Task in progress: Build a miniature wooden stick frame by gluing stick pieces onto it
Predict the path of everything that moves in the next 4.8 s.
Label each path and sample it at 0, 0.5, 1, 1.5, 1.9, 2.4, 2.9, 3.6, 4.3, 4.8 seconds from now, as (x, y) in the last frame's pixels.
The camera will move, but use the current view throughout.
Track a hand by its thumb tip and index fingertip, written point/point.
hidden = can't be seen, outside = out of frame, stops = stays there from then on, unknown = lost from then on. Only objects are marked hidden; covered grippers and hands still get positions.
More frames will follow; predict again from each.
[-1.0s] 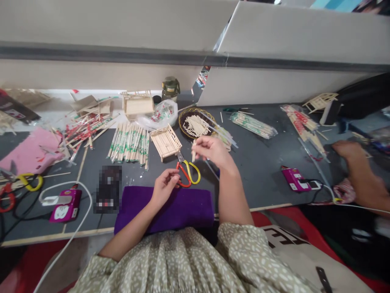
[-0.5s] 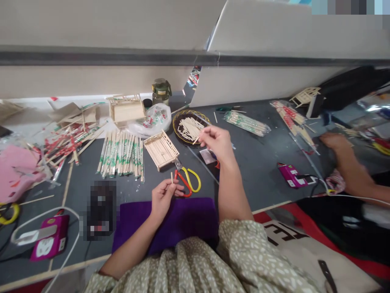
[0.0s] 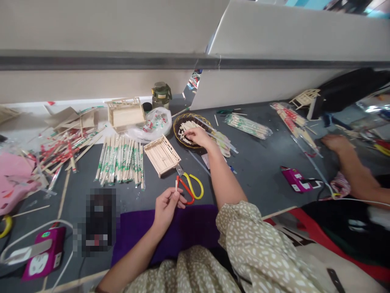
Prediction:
short wooden stick: (177, 185) (178, 185) (184, 191) (177, 188) (162, 194) (162, 202) (174, 221) (170, 217) (171, 205) (147, 175)
short wooden stick: hidden hidden hidden hidden hidden (170, 207) (175, 215) (178, 208) (178, 199) (165, 182)
left hand: (180, 192)/(182, 193) (182, 192)/(183, 193) (183, 194)/(187, 194) (179, 194)/(180, 191) (168, 206)/(167, 200) (169, 216)/(170, 212) (179, 229)/(177, 227) (172, 229)/(170, 219) (172, 211)/(167, 204) (150, 181)/(145, 184)
right hand: (190, 137)/(185, 136) (189, 133)/(185, 134) (185, 129)/(186, 128) (179, 129)/(183, 125) (184, 129)/(186, 128) (165, 216)/(167, 206) (170, 221)/(171, 216) (171, 214)/(171, 212) (171, 203)/(172, 205) (167, 170)/(170, 177)

